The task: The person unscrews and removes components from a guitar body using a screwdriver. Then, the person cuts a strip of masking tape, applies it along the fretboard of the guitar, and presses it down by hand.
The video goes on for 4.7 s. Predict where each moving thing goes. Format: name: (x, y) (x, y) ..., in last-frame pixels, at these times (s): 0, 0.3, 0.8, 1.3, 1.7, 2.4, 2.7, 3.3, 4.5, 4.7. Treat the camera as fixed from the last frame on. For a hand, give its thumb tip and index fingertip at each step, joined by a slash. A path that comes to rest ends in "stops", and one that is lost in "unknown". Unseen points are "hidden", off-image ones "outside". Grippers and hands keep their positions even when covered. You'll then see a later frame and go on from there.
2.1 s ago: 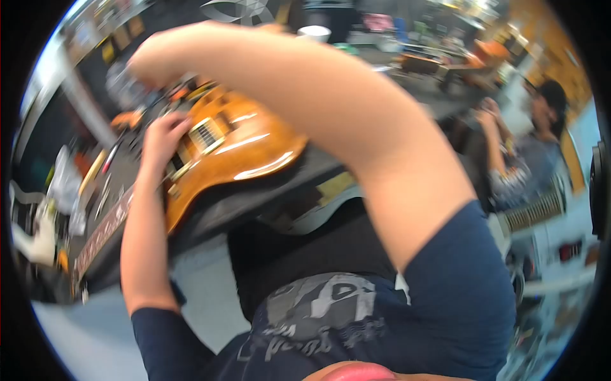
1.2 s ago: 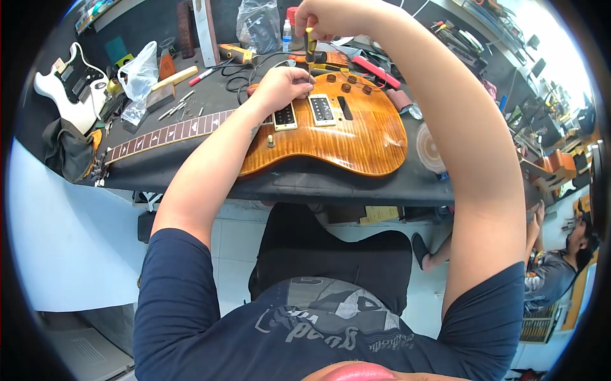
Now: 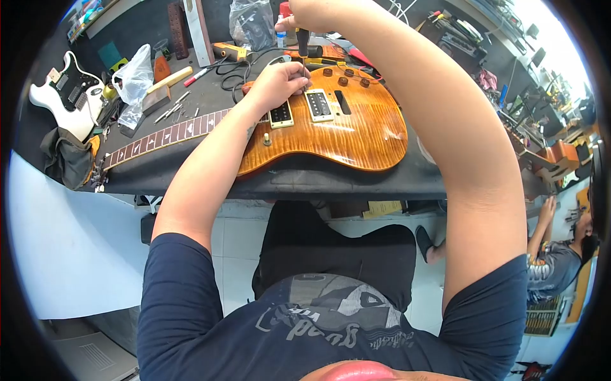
yellow and black screwdriver: (303, 50) (296, 50) (295, 47) (294, 50) (303, 49) (292, 51) (284, 45) (228, 29) (266, 49) (270, 51)
left hand: (307, 80)/(308, 79) (307, 77)/(308, 77) (307, 68)/(306, 72) (304, 70)/(306, 70) (313, 72)/(308, 73) (308, 71)/(301, 73) (301, 64)/(294, 66) (256, 39)/(259, 42) (257, 34)/(258, 38) (261, 36)/(262, 41)
right hand: (286, 29)/(309, 23) (290, 36)/(292, 32) (300, 35)/(293, 37) (279, 40)/(272, 25) (300, 40)/(300, 20) (318, 87)/(315, 84) (306, 90)/(307, 87) (310, 86)/(305, 82) (302, 87)/(308, 83) (301, 87)/(308, 85)

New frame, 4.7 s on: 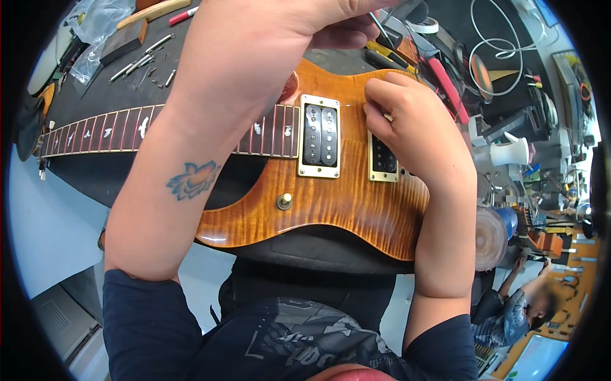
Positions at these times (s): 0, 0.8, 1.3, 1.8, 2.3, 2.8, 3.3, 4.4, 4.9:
yellow and black screwdriver: (379, 27) outside outside outside (373, 26) outside outside (502, 226) (444, 86)
left hand: outside outside outside outside outside (411, 42)/(396, 48) (188, 31)/(205, 5) (424, 262)/(430, 222) (429, 184)/(413, 120)
right hand: (372, 106)/(384, 107) (386, 124)/(386, 118) (379, 122)/(379, 117) (379, 112)/(385, 108) (379, 107)/(388, 102) (374, 112)/(388, 105) (372, 126)/(383, 114) (483, 250)/(491, 246) (500, 265)/(506, 265)

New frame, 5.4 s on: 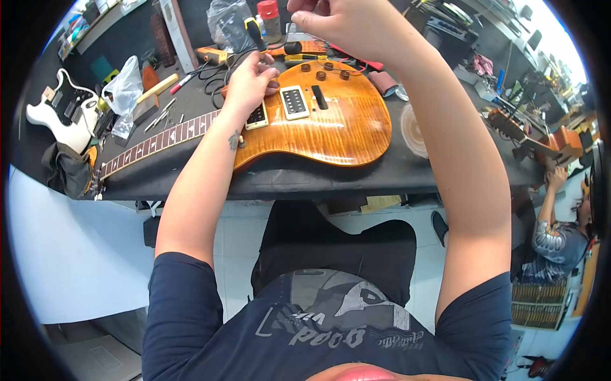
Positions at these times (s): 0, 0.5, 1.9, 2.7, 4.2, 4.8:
yellow and black screwdriver: (259, 42) (237, 39) (148, 157) (267, 130) (312, 68) (309, 70)
left hand: (274, 69)/(273, 62) (257, 61)/(257, 54) (181, 174)/(180, 158) (312, 159)/(313, 147) (310, 99)/(310, 98) (310, 102)/(310, 100)
right hand: (302, 17)/(306, 15) (300, 15)/(300, 7) (267, 185)/(274, 180) (329, 177)/(349, 174) (314, 47)/(319, 39) (302, 47)/(313, 29)

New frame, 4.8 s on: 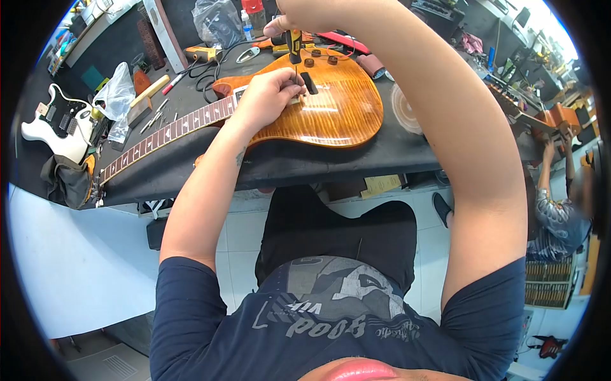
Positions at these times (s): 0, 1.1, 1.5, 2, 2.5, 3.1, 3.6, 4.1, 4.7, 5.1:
yellow and black screwdriver: (295, 55) (286, 55) (284, 56) (290, 56) (294, 54) (292, 55) (260, 29) (250, 37) (251, 40) (249, 42)
left hand: (299, 87)/(299, 86) (295, 83)/(298, 85) (295, 83)/(297, 85) (298, 84)/(300, 85) (298, 83)/(300, 85) (298, 84)/(301, 86) (280, 58)/(283, 58) (264, 62)/(265, 63) stops
right hand: (285, 33)/(294, 15) (280, 39)/(266, 28) (265, 48)/(276, 36) (289, 37)/(292, 30) (279, 42)/(300, 29) (293, 42)/(303, 33) (258, 16)/(275, 1) (245, 13)/(239, 1) (237, 24)/(248, 11) (230, 30)/(243, 18)

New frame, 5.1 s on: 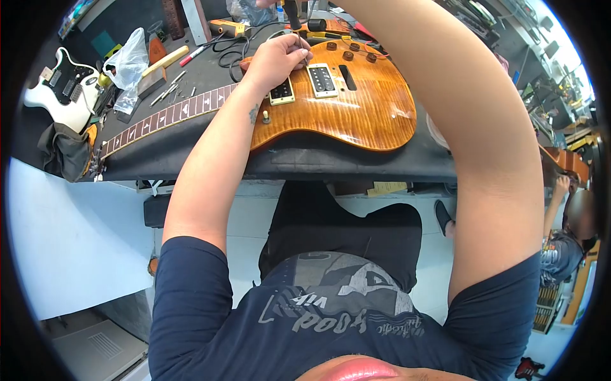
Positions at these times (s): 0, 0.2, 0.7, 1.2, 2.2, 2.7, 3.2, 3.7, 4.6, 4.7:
yellow and black screwdriver: (295, 23) (292, 22) (294, 24) (300, 24) (304, 24) (306, 25) (306, 24) (238, 24) (188, 40) (190, 22)
left hand: (305, 50)/(307, 51) (305, 51)/(307, 50) (306, 52)/(308, 52) (307, 54)/(309, 53) (309, 57)/(309, 55) (308, 56)/(309, 55) (307, 56)/(309, 55) (281, 32)/(284, 28) (192, 67)/(193, 64) (208, 49)/(205, 45)
right hand: (280, 5)/outside (272, 8)/outside (275, 8)/outside (294, 3)/outside (284, 9)/(310, 3) (299, 9)/(309, 4) (320, 18)/(318, 16) (333, 25)/(339, 12) (314, 105)/(329, 73) (326, 97)/(336, 73)

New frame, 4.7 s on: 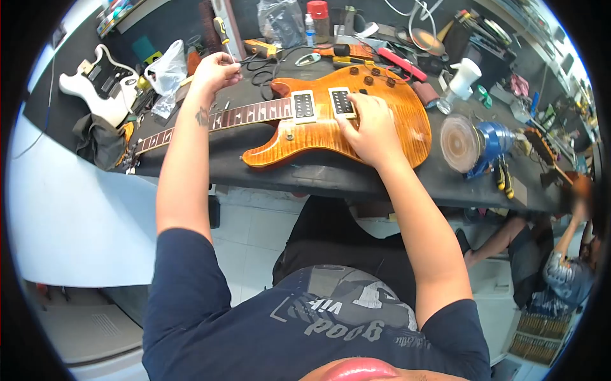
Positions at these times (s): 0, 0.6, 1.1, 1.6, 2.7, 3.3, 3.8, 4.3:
yellow and black screwdriver: (225, 42) (342, 63) (341, 66) (354, 72) (353, 73) (353, 75) (345, 70) (336, 64)
left hand: (241, 68)/(239, 64) (348, 101)/(346, 93) (348, 105)/(346, 97) stops
right hand: (344, 118)/(354, 97) (375, 98)/(375, 94) (361, 34)/(346, 14) (355, 49)/(371, 43) (368, 59)/(355, 56) (360, 71)/(360, 59) unknown

